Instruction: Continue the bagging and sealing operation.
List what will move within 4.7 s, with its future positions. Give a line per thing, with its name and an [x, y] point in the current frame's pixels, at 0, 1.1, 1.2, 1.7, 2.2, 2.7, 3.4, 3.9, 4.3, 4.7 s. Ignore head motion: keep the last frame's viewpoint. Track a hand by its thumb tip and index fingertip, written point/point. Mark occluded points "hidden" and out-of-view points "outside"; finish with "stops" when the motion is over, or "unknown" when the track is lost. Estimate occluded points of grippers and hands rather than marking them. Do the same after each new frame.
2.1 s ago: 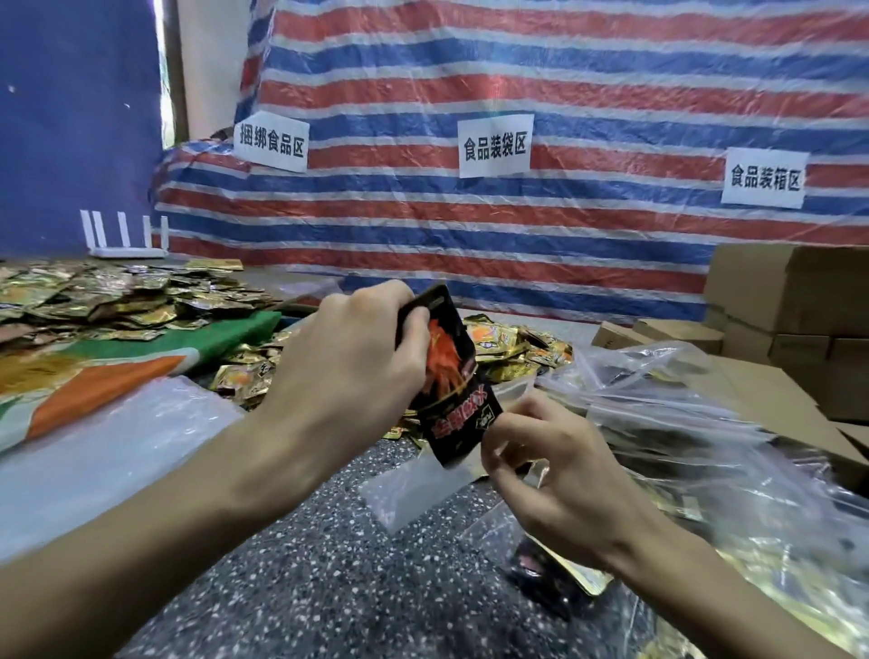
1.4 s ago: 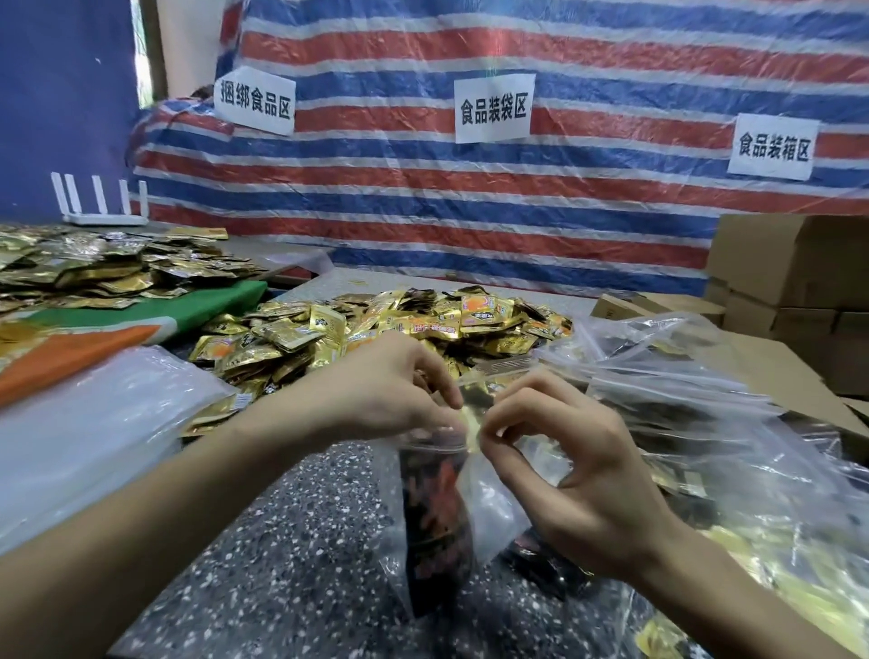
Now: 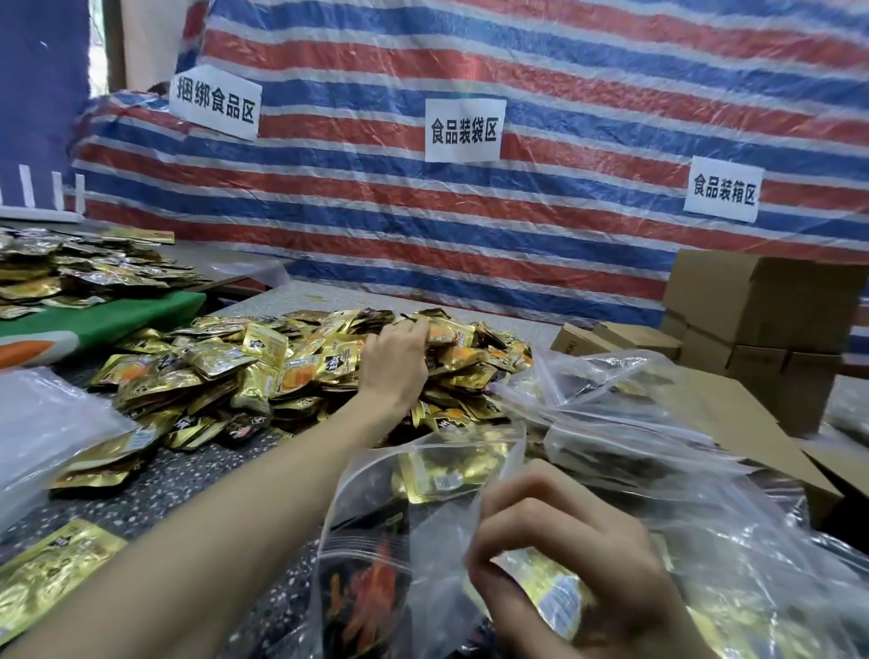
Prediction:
clear zip bag: [414, 543] [380, 651] [394, 645] [356, 587] [324, 522] [322, 509] [336, 533] [313, 591] [295, 605] [297, 609]
black and red snack packet: [364, 598] outside [355, 645] [259, 614] [239, 575] [237, 571] [249, 592] [230, 612] [218, 620] [225, 623]
gold snack packet: hidden [450, 482] [448, 548] [335, 629] [309, 591] [303, 607] [319, 623] [306, 640] [298, 647] [309, 646]
left hand: [411, 338]/[422, 337] [424, 375]/[419, 387] [461, 382]/[438, 426] [345, 473]/[307, 465] [256, 402]/[268, 401] [203, 352]/[240, 293] [217, 375]/[213, 378] [265, 399]/[272, 391] [265, 408]/[270, 411] [278, 401]/[263, 421]
right hand: [251, 580]/[248, 594] [443, 503]/[436, 503] [449, 491]/[442, 489] [441, 521]/[461, 518] [455, 456]/[475, 443] [497, 409]/[470, 384] [483, 405]/[462, 355] [279, 395]/[277, 369] [273, 400]/[271, 400] [293, 404]/[303, 414]

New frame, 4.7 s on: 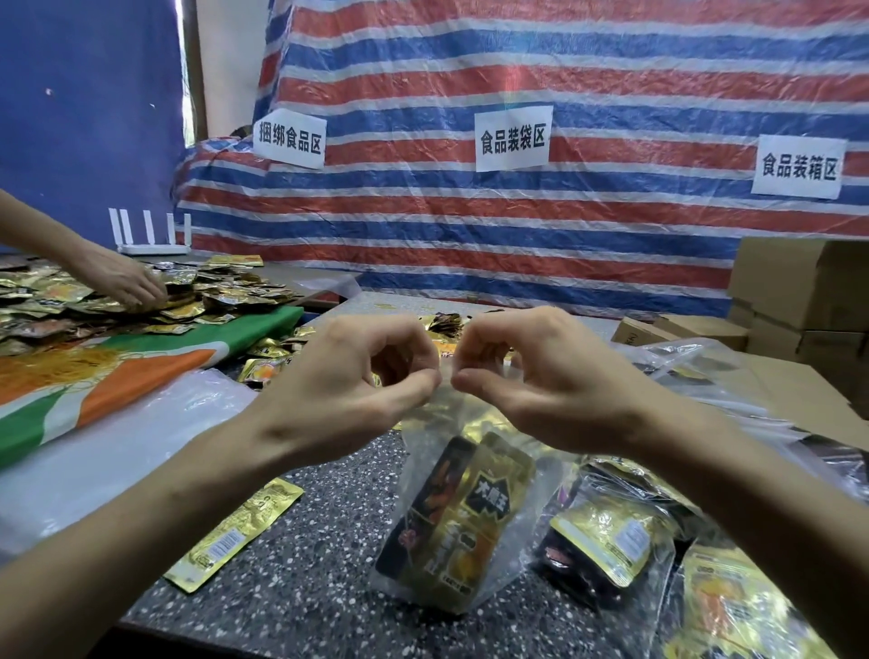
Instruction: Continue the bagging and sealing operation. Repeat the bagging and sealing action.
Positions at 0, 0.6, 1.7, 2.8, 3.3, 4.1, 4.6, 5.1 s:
clear zip bag: [464, 500] [501, 500] [509, 490] [544, 479] [583, 505] [698, 252] [632, 357] [672, 371]
black and red snack packet: [424, 505] [441, 510] [441, 511] [457, 516] [497, 574] [637, 294] hidden hidden
gold snack packet: [475, 520] [494, 531] [497, 533] [516, 532] [554, 545] [680, 274] [639, 357] [674, 376]
left hand: [434, 377]/[434, 387] [472, 385]/[466, 400] [472, 393]/[472, 406] [479, 373]/[467, 388] [570, 388]/[569, 410] [611, 346]/[599, 323] [563, 421]/[567, 403] [548, 433]/[554, 424]
right hand: [448, 377]/[452, 384] [471, 386]/[474, 392] [533, 398]/[531, 404] [628, 422]/[650, 444] [511, 549]/[563, 387] [653, 287]/[672, 216] [665, 361]/[654, 360] [720, 359]/[666, 316]

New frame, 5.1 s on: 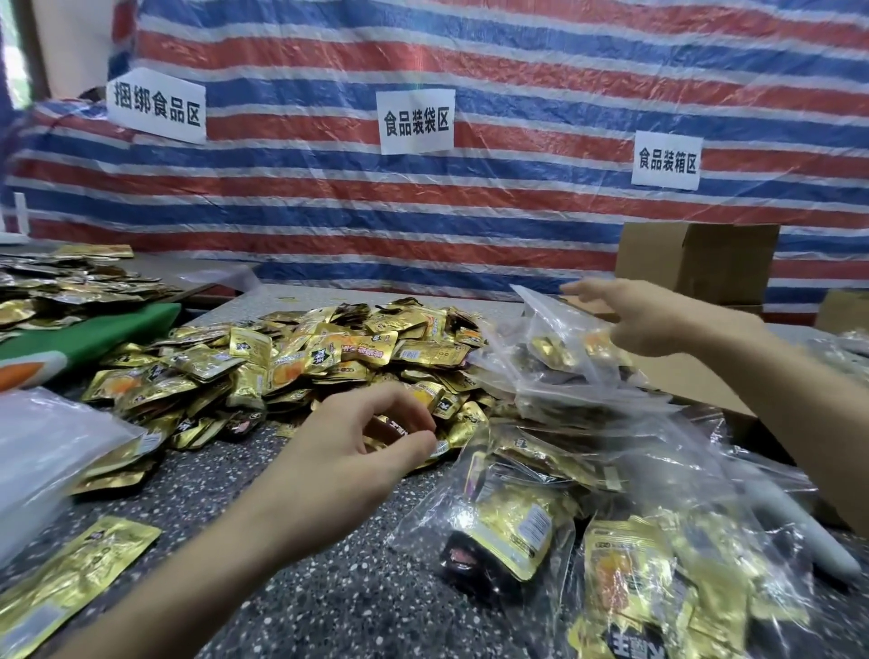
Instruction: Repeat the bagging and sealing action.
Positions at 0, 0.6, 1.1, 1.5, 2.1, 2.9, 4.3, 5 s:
clear zip bag: hidden hidden [34, 444] [194, 324] [370, 385] [373, 469] [336, 450] [383, 510]
left hand: [442, 431]/[448, 419] [255, 439]/[259, 413] [44, 483]/[48, 500] [195, 353]/[193, 362] [349, 320]/[352, 326] [355, 395]/[378, 436] [286, 391]/[291, 420] [376, 433]/[375, 435]
right hand: [611, 334]/[563, 295] [367, 423]/[342, 376] [376, 435]/[358, 397] [373, 423]/[369, 393] [352, 463]/[366, 365] [396, 421]/[391, 413] [372, 465]/[363, 458] [443, 420]/[437, 431]

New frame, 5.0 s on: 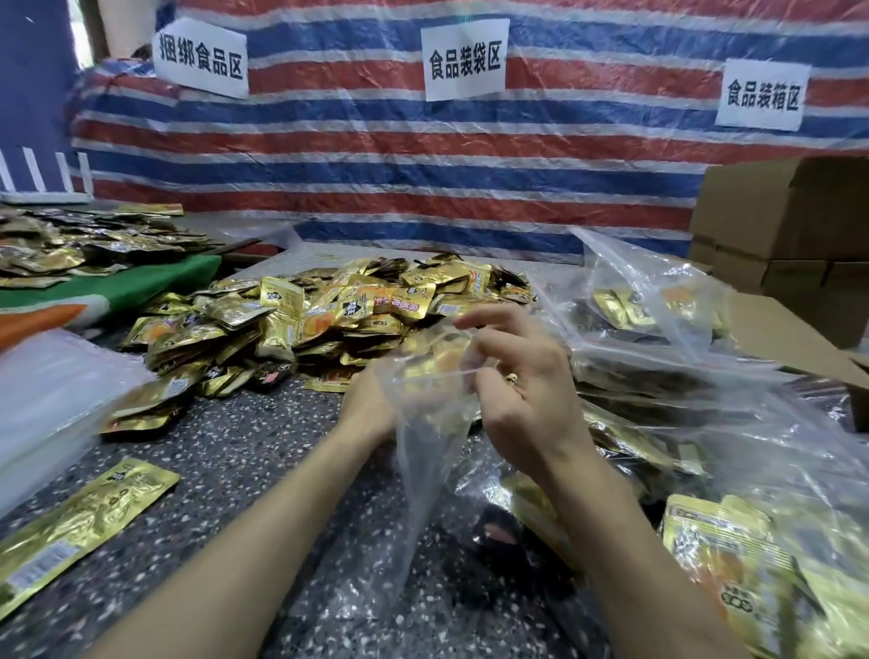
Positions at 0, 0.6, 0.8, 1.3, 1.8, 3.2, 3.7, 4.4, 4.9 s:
clear zip bag: [407, 469] [388, 474] [414, 486] [413, 494] [381, 385] [406, 413] [385, 426] [355, 443] [372, 434]
gold snack packet: hidden [364, 267] [399, 321] [409, 351] [392, 366] [383, 468] [359, 477] [328, 489] [349, 481]
gold and orange snack packet: hidden hidden hidden hidden hidden [399, 283] [399, 270] [399, 229] [383, 241]
left hand: [408, 388]/[407, 390] [349, 255]/[339, 265] [403, 292]/[396, 317] [413, 323]/[417, 321] [399, 331]/[408, 295] [404, 311]/[388, 267] unknown
right hand: [481, 371]/[474, 385] [457, 363]/[450, 376] [455, 362]/[448, 367] [443, 368]/[437, 372] [477, 343]/[463, 357] [502, 337]/[474, 345] unknown

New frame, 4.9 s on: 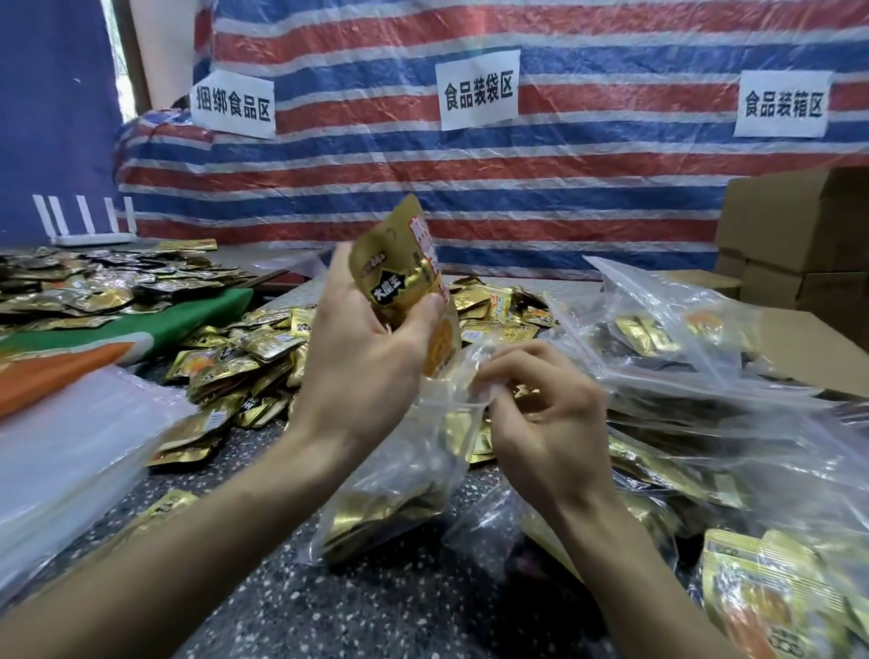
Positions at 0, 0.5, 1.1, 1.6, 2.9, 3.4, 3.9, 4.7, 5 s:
clear zip bag: [401, 469] [403, 460] [419, 462] [422, 472] [436, 440] [431, 455] [419, 411] [432, 407] [439, 413]
gold snack packet: [380, 516] [384, 511] [398, 504] [394, 503] [425, 532] [407, 547] [379, 498] [392, 508] [387, 502]
gold and orange snack packet: [407, 285] [391, 270] [428, 282] [455, 346] [448, 398] [455, 482] [432, 498] [453, 482] [456, 488]
left hand: [444, 289]/[422, 272] [410, 244]/[394, 240] [458, 262]/[440, 254] [493, 332]/[485, 323] [494, 333]/[468, 361] [430, 324]/[404, 363] [365, 305]/[370, 314] [314, 306]/[320, 310] [355, 292]/[348, 298]
right hand: [491, 381]/[470, 388] [470, 382]/[471, 371] [478, 376]/[496, 363] [485, 381]/[491, 367] [494, 295]/[482, 291] [529, 313]/[524, 320] [505, 421]/[510, 415] [563, 333]/[560, 335] [485, 310]/[488, 267]

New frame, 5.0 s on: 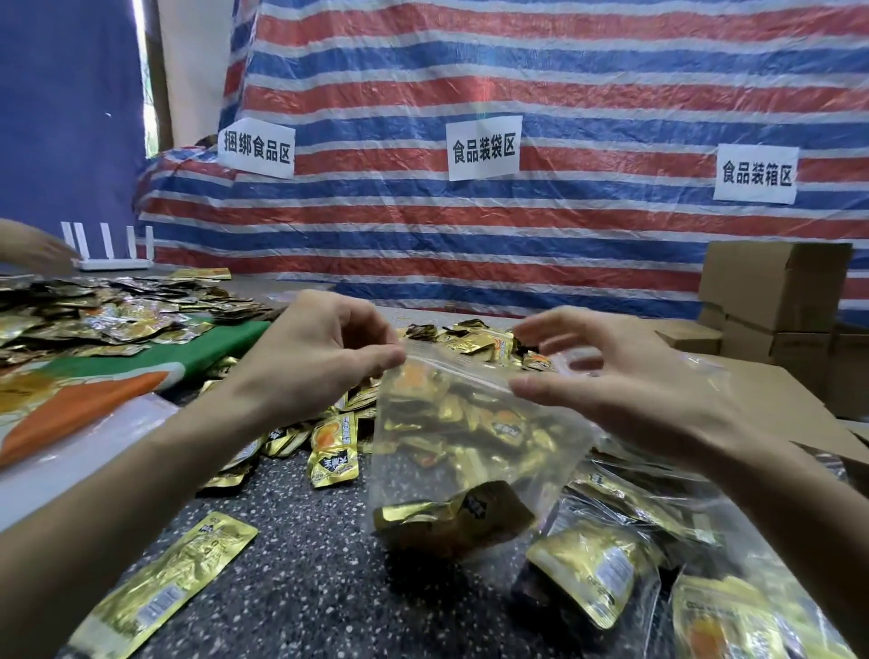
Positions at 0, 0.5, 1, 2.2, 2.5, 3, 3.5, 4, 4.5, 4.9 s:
clear zip bag: [468, 455] [468, 474] [464, 477] [477, 462] [480, 461] [489, 460] [486, 499] [635, 267] [622, 376] [612, 369]
gold snack packet: [428, 526] [431, 534] [429, 537] [431, 539] [435, 538] [439, 533] [418, 596] [603, 344] hidden hidden
gold and orange snack packet: [482, 516] [490, 527] [492, 526] [493, 523] [499, 523] [503, 525] [463, 583] [664, 323] [632, 377] [629, 390]
left hand: [402, 355]/[398, 360] [448, 365]/[437, 374] [442, 369]/[437, 395] [398, 358]/[406, 378] [398, 360]/[407, 378] [410, 363]/[418, 387] [533, 274]/[560, 301] [495, 279]/[509, 285] [539, 418]/[541, 426] [502, 407]/[508, 410]
right hand: [507, 377]/[508, 340] [438, 365]/[429, 369] [434, 373]/[442, 382] [571, 407]/[569, 411] [579, 410]/[583, 416] [607, 437]/[628, 461] [470, 594]/[474, 463] [656, 323]/[668, 291] [641, 351]/[646, 357] [597, 307]/[594, 307]

